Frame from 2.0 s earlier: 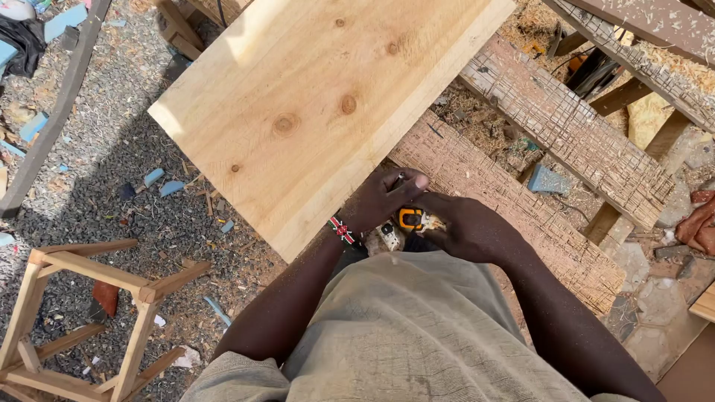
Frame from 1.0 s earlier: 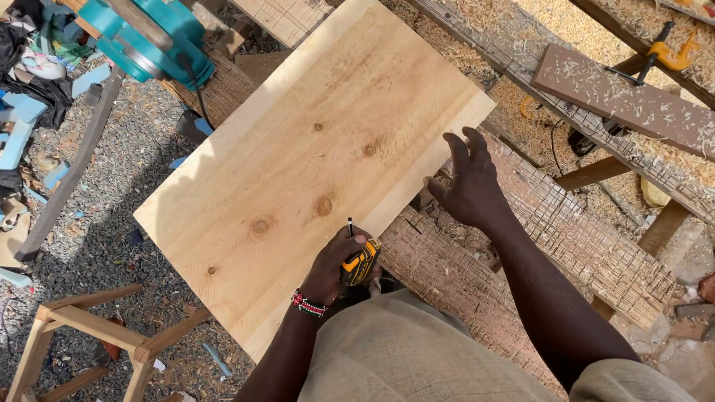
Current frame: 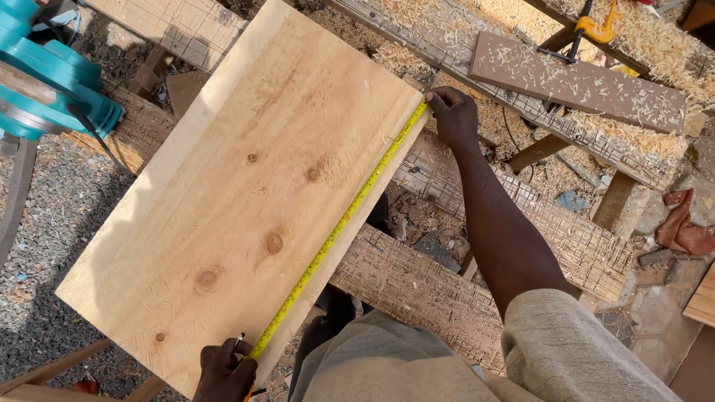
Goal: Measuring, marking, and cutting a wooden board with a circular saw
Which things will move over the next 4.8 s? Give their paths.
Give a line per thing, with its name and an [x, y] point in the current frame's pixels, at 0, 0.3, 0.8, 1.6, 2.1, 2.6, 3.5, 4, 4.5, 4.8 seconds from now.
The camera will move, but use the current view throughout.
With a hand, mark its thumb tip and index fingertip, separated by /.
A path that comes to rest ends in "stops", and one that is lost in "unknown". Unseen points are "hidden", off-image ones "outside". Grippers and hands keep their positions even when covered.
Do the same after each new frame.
yellow and black tape measure: [246, 385] [248, 383] [254, 363] outside outside outside [162, 393] [153, 394] outside outside
pencil: [238, 342] [245, 344] [257, 334] outside [169, 392] [160, 385] [154, 391] [261, 331] [265, 270] [240, 248]
left hand: [246, 362]/[254, 358] [249, 361]/[255, 357] [260, 352]/[261, 354] outside/[230, 400] [179, 396]/[184, 392] [168, 391]/[168, 382] [167, 385]/[169, 382] [160, 384]/[165, 388] [157, 394]/outside [162, 388]/outside
right hand: [429, 93]/[425, 101] [442, 100]/[438, 105] [431, 97]/[436, 106] [434, 109]/[424, 96] [418, 111]/[408, 108] [332, 145]/[352, 112] [142, 401]/[144, 396] [270, 328]/[262, 320] [254, 271]/[243, 270] [231, 257]/[222, 257]

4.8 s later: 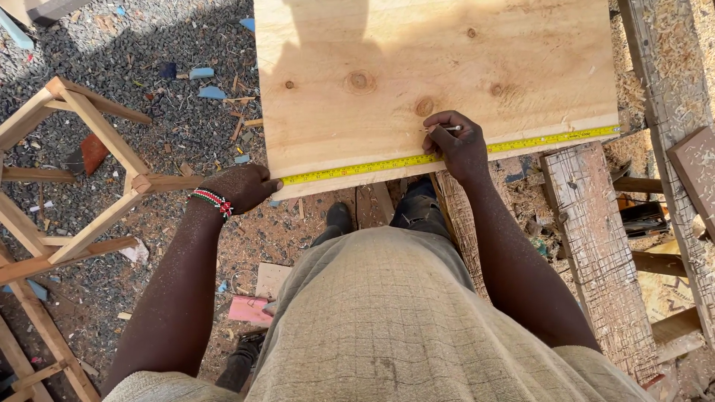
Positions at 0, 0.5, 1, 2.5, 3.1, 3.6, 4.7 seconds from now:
pencil: [446, 128] [440, 128] [449, 148] [438, 170] stops
right hand: [431, 129]/[423, 124] [425, 129]/[423, 126] [427, 141]/[426, 140] [427, 167]/[426, 163] stops

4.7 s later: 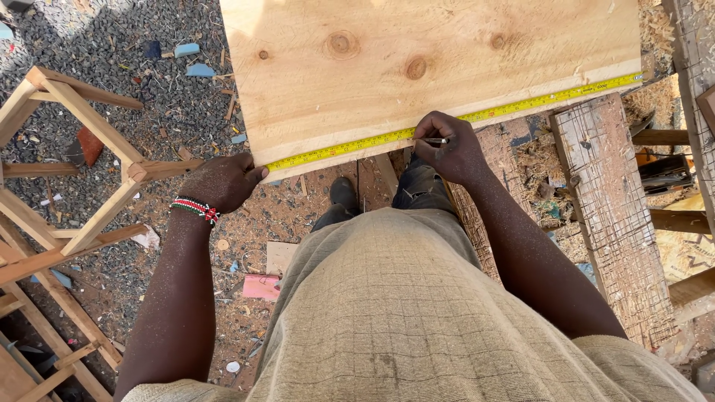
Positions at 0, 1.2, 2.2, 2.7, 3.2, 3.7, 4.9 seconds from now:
yellow and black tape measure: [247, 173] [249, 173] [248, 179] [286, 200] [387, 208] hidden [615, 142]
pencil: [433, 141] [436, 144] [442, 151] [462, 233] [522, 297] outside hidden
try square with red handle: hidden hidden hidden hidden hidden outside [656, 215]
left hand: [266, 167]/[251, 182] [270, 168]/[251, 184] [272, 173]/[252, 189] [309, 204]/[309, 193] [400, 219]/[408, 200] [612, 208]/[590, 190] [505, 258]/[505, 198]
right hand: [418, 140]/[419, 138] [419, 143]/[420, 141] [423, 148]/[424, 147] [445, 235]/[446, 229] [507, 283]/[506, 284] outside [685, 210]/[670, 211]

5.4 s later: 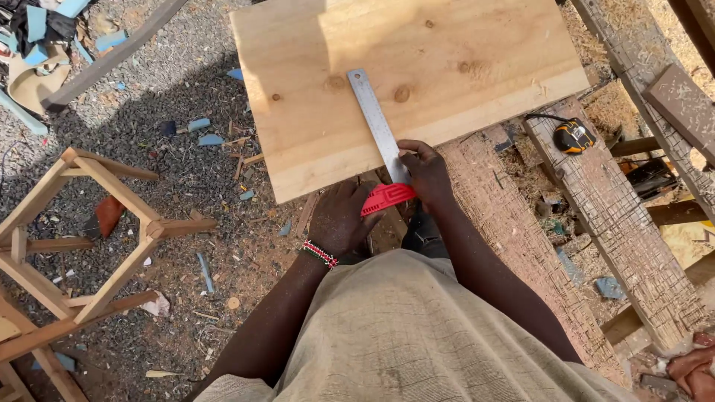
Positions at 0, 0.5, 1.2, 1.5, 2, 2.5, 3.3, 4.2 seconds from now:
pencil: hidden hidden hidden hidden [426, 152] [423, 144] [425, 137] hidden
try square with red handle: [385, 156] [378, 138] [384, 122] [385, 119] [386, 116] [386, 115] [386, 115] [398, 132]
left hand: [383, 214]/[373, 187] [380, 195]/[373, 168] [384, 183]/[400, 133] [385, 180]/[401, 132] [385, 179]/[401, 131] [384, 179]/[401, 131] [381, 182]/[401, 131] [381, 195]/[405, 171]
right hand: [405, 157]/[400, 144] [396, 175]/[386, 186] [408, 196]/[406, 186] [458, 154]/[433, 158] [426, 148]/[423, 147] [420, 142]/[417, 139] [420, 132]/[414, 131] [412, 162]/[403, 166]

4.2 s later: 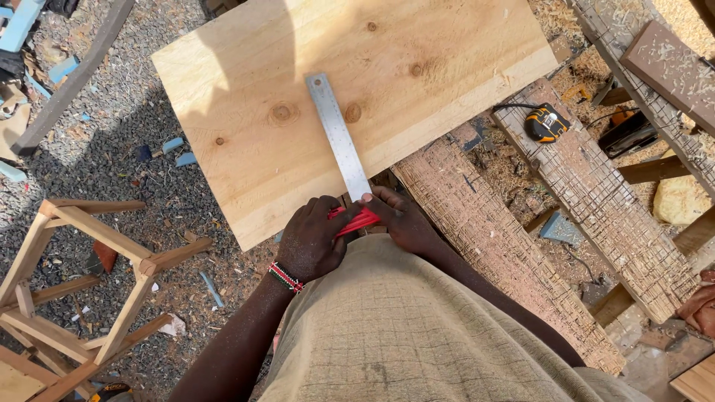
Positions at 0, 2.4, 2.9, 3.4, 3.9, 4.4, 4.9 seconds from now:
pencil: hidden hidden hidden hidden hidden [505, 227] [618, 394]
try square with red handle: [349, 168] [574, 186] [559, 252] stops
teal electric planer: hidden outside [181, 299] [298, 245] [369, 216] [440, 182] [412, 290]
left hand: [341, 235]/[362, 207] outside [194, 340]/[185, 335] [318, 291]/[312, 291] [390, 260]/[385, 255] [434, 229]/[436, 220] [397, 319]/[392, 317]

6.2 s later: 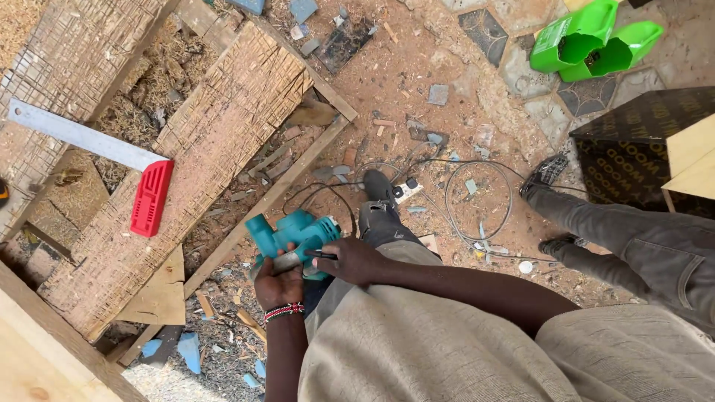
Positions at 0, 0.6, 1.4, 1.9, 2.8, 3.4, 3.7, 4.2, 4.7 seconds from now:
teal electric planer: [293, 240] [296, 237] [260, 202] [247, 230] [227, 218] stops
black power plug with cord: [397, 191] [397, 191] [397, 191] [397, 191] [397, 191] [400, 195] [397, 193] [398, 194] [357, 202]
left hand: [268, 255]/[274, 255] [275, 277]/[295, 289] [224, 233]/[216, 241] [204, 262]/[203, 263] [270, 287]/[236, 281] [310, 293]/[307, 293] [309, 284]/[304, 285] [326, 284]/[321, 284] [329, 270]/[328, 273]
right hand: [310, 258]/[334, 267] [269, 303]/[269, 298] [308, 353]/[303, 353] [251, 343]/[243, 334] [373, 271]/[369, 270] [401, 201]/[410, 192] [392, 203]/[402, 190] [397, 203]/[403, 190] [361, 196]/[355, 206]

